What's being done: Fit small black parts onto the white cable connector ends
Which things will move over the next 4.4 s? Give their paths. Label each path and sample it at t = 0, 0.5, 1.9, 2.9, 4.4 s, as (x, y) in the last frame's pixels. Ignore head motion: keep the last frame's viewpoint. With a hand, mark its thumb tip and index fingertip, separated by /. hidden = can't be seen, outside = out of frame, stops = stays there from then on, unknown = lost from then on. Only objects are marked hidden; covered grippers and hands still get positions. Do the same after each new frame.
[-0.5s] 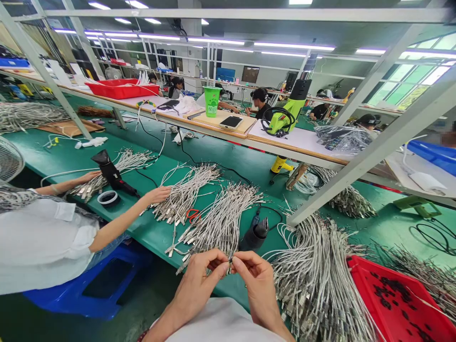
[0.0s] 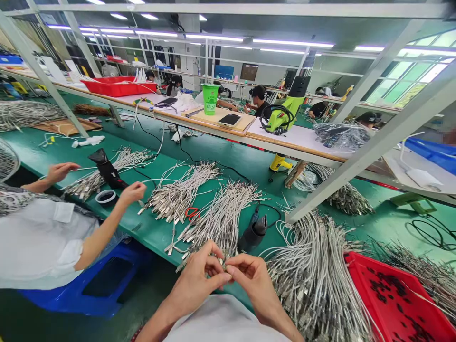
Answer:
short cable with white connector and black end: (224, 264) (236, 261) (241, 264) (263, 240) (269, 218)
left hand: (230, 276)/(225, 263) (230, 267)/(233, 284) (232, 272)/(233, 286) (259, 237)/(254, 247) (265, 214)/(259, 220)
right hand: (228, 265)/(226, 266) (246, 253)/(248, 240) (242, 264)/(241, 255) (277, 243)/(271, 243) (282, 222)/(277, 224)

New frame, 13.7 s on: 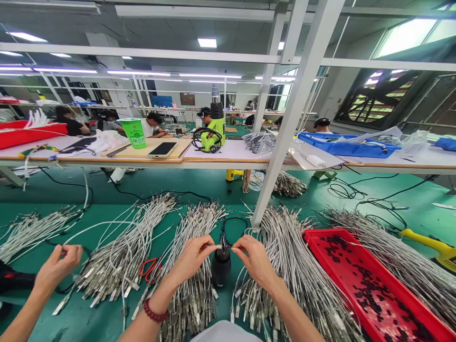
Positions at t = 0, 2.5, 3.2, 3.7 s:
short cable with white connector and black end: (223, 247) (219, 259) (222, 246) (222, 246)
left hand: (218, 246)/(213, 254) (213, 260)/(216, 267) (216, 244)/(214, 255) (216, 243)/(215, 253)
right hand: (234, 247)/(234, 252) (234, 262)/(233, 262) (234, 244)/(232, 249) (234, 245)/(232, 250)

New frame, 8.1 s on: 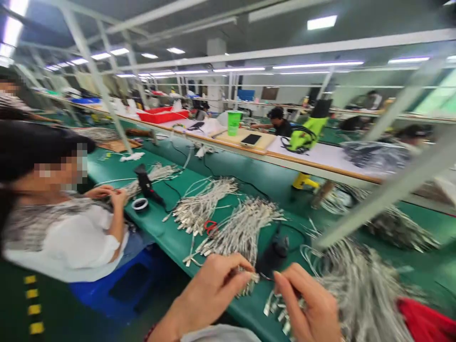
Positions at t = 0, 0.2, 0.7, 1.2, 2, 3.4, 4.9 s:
short cable with white connector and black end: (259, 277) (267, 277) (269, 277) (270, 276) (291, 249) (293, 238) (294, 240)
left hand: (254, 275)/(258, 281) (257, 272)/(258, 279) (264, 271)/(265, 289) (265, 271)/(264, 283) (285, 245)/(284, 251) (288, 235)/(288, 240) (287, 235)/(282, 239)

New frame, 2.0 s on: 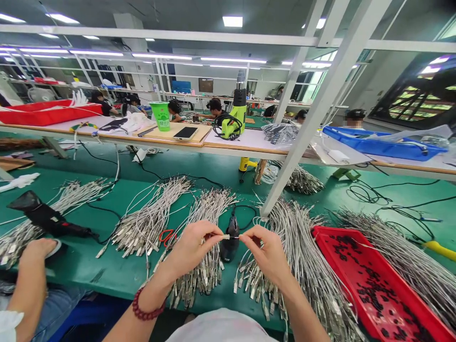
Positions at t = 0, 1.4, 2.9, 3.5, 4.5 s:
short cable with white connector and black end: (230, 237) (235, 223) stops
left hand: (223, 236)/(224, 242) (231, 221)/(232, 225) (230, 221)/(227, 227) stops
right hand: (242, 235)/(242, 245) (245, 222)/(244, 227) (246, 222)/(247, 231) stops

